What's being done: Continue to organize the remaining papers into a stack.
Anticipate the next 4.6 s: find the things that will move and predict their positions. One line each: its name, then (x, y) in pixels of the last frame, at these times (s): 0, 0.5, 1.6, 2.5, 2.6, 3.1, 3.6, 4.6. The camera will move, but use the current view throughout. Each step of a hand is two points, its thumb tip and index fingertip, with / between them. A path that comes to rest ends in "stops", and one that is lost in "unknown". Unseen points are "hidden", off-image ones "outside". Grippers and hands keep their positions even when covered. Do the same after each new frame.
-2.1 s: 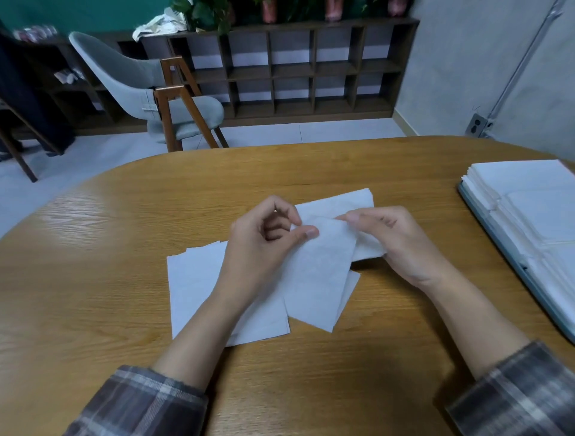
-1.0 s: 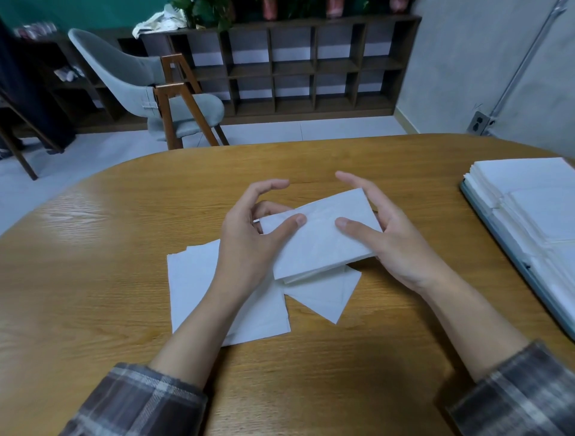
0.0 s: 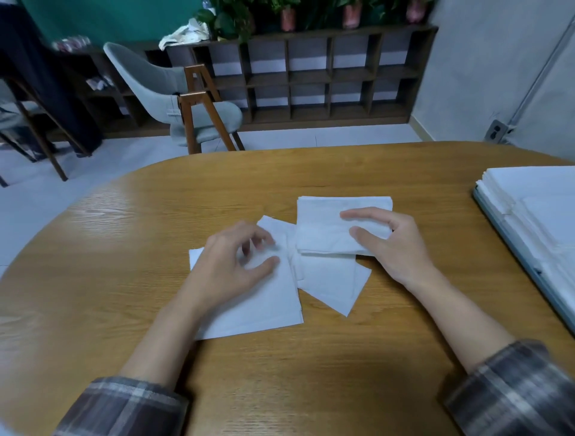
thick stack of white paper napkins: (341, 225) (362, 208) (349, 204) (326, 239) (328, 236) (330, 232) (351, 216) (354, 214)
white paper napkin: (256, 295) (299, 286) (319, 242) hidden hidden hidden hidden hidden
left hand: (275, 262)/(272, 247) (322, 281)/(312, 263) (309, 236)/(301, 215) (311, 235)/(314, 216) (314, 231)/(309, 204) (316, 233)/(296, 189) (319, 272)/(312, 264) (309, 253)/(306, 254)
right hand: (354, 228)/(343, 216) (374, 215)/(367, 199) (356, 212)/(354, 215) (342, 222)/(338, 191) (346, 221)/(351, 178) (345, 230)/(337, 215) (365, 215)/(358, 198) (367, 215)/(358, 199)

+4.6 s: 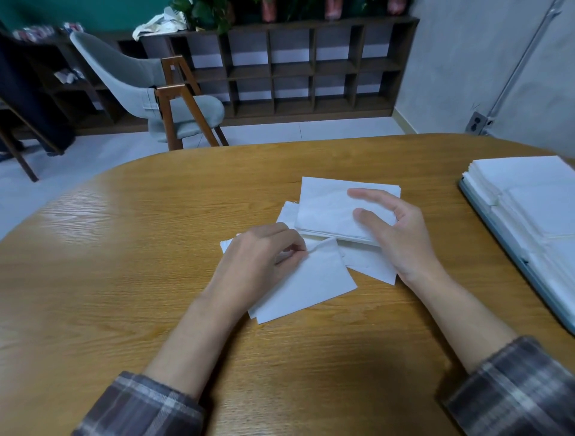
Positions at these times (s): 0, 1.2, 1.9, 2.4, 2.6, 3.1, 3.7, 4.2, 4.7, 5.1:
thick stack of white paper napkins: (345, 210) (338, 200) (312, 241) (323, 224) (317, 223) (351, 204) (344, 216) (320, 236) (325, 224) (317, 223)
white paper napkin: (302, 281) (315, 249) (307, 243) hidden hidden hidden hidden hidden hidden hidden
white paper napkin: hidden (302, 289) (302, 289) (302, 289) (302, 289) (304, 282) (308, 255) (305, 249) hidden hidden
left hand: (300, 252)/(297, 254) (297, 228)/(298, 241) (298, 225)/(288, 205) (293, 210)/(286, 188) (288, 211)/(277, 187) (312, 271)/(303, 250) (312, 246)/(304, 218) (303, 230)/(292, 198) (290, 200)/(282, 183) (294, 221)/(280, 182)
right hand: (358, 211)/(349, 195) (355, 209)/(340, 200) (327, 230)/(323, 191) (346, 208)/(360, 155) (347, 220)/(337, 175) (363, 206)/(355, 189) (326, 228)/(318, 229) (326, 230)/(316, 199) (349, 205)/(361, 156) (337, 227)/(328, 216)

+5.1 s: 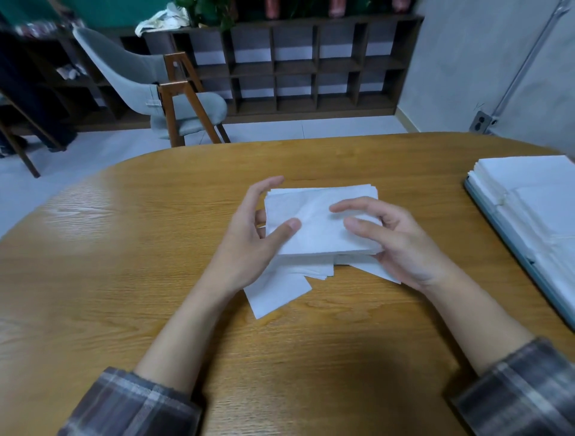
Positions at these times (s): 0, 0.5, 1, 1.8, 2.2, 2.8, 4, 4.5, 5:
thick stack of white paper napkins: (322, 221) (355, 201) (330, 209) (316, 239) (318, 222) (356, 204) (341, 202) (351, 192) (313, 238)
white paper napkin: (304, 264) (306, 247) (322, 257) (314, 241) hidden hidden hidden hidden hidden
white paper napkin: hidden hidden hidden (313, 272) (313, 272) (313, 256) (314, 250) (326, 216) (310, 236)
left hand: (299, 218)/(285, 179) (309, 267)/(303, 252) (306, 236)/(305, 238) (297, 216)/(290, 200) (295, 216)/(280, 183) (326, 276)/(317, 257) (305, 226)/(308, 230) (314, 233)/(303, 199) (301, 220)/(287, 187)
right hand: (342, 225)/(333, 214) (368, 209)/(359, 199) (354, 212)/(335, 208) (329, 226)/(335, 173) (346, 219)/(338, 180) (367, 209)/(359, 196) (346, 224)/(338, 199) (348, 207)/(356, 208) (327, 235)/(322, 205)

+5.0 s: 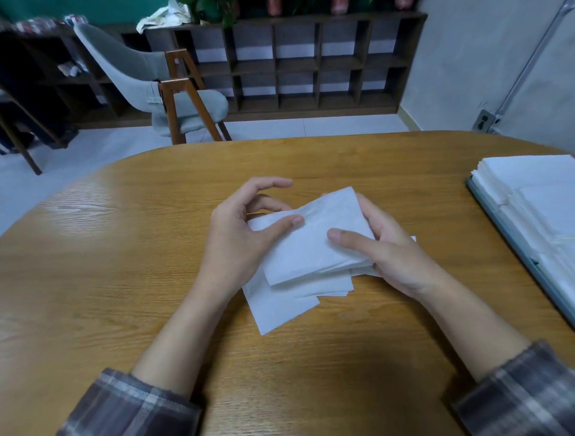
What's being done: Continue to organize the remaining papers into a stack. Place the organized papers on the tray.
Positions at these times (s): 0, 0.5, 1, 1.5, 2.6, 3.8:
thick stack of white paper napkins: (314, 237) (317, 237) (329, 227) (324, 233) (458, 186) (568, 259)
left hand: (303, 219)/(289, 186) (302, 221)/(288, 185) (303, 216)/(281, 171) (313, 239)/(315, 220) (486, 186)/(498, 158) outside
right hand: (328, 234)/(324, 204) (332, 221)/(331, 184) (346, 214)/(365, 166) (332, 243)/(330, 211) (529, 195)/(540, 152) outside

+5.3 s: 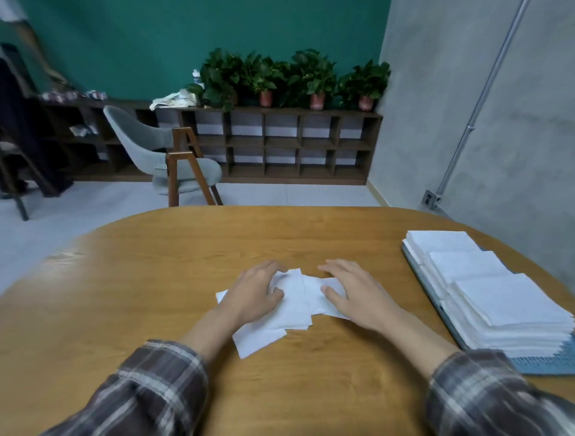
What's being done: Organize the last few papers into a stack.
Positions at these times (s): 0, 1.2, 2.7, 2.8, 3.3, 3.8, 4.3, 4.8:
thin stack of white paper napkins: (289, 301) (289, 289) (285, 263) (283, 262) (284, 289) (306, 267) (304, 263) (310, 268)
white paper napkin: (252, 333) (252, 333) (276, 288) (276, 284) (283, 286) hidden hidden hidden
white paper napkin: hidden (299, 310) (299, 310) (299, 310) (299, 310) (296, 299) (283, 277) (282, 283)
left hand: (276, 291)/(284, 274) (270, 276)/(274, 267) (271, 274)/(267, 276) (271, 269)/(267, 272) (276, 271)/(268, 276) (313, 322)/(296, 299) (277, 285)/(282, 288) (281, 279)/(285, 274)
right hand: (325, 284)/(320, 263) (294, 280)/(294, 256) (305, 260)/(287, 271) (301, 263)/(287, 276) (295, 277)/(292, 268) (318, 267)/(307, 262) (312, 266)/(304, 259) (295, 277)/(295, 279)

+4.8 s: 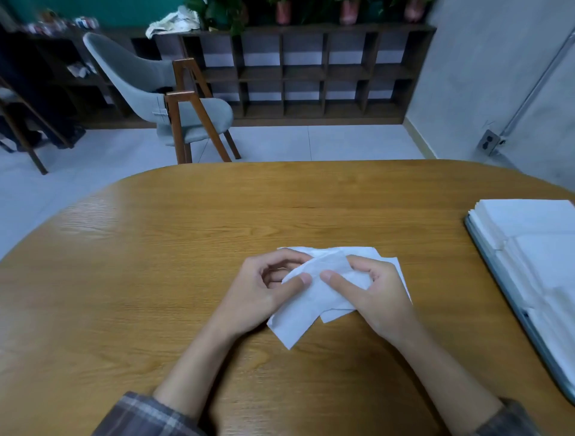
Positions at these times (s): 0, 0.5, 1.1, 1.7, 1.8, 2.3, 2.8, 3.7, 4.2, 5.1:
thin stack of white paper napkins: (346, 261) (315, 287) (357, 260) (379, 240) (377, 239) (370, 244) (372, 234) (353, 268) (379, 245) (346, 275)
white paper napkin: (340, 310) (340, 310) (340, 310) (389, 278) (388, 275) (380, 279) (375, 268) hidden hidden hidden
white paper napkin: hidden hidden hidden hidden hidden hidden (368, 310) (368, 310) (378, 301) hidden
left hand: (305, 275)/(311, 268) (301, 273)/(300, 249) (341, 266)/(329, 226) (350, 296)/(348, 298) (349, 292)/(349, 295) (344, 295)/(345, 295) (321, 263)/(324, 274) (341, 256)/(325, 227) (371, 335)/(366, 304) (330, 256)/(328, 252)
right hand: (324, 272)/(324, 274) (319, 277)/(321, 265) (373, 265)/(360, 256) (403, 251)/(385, 237) (400, 250)/(382, 235) (394, 256)/(373, 241) (403, 246)/(374, 238) (369, 260)/(381, 225) (397, 251)/(382, 233) (355, 271)/(361, 231)

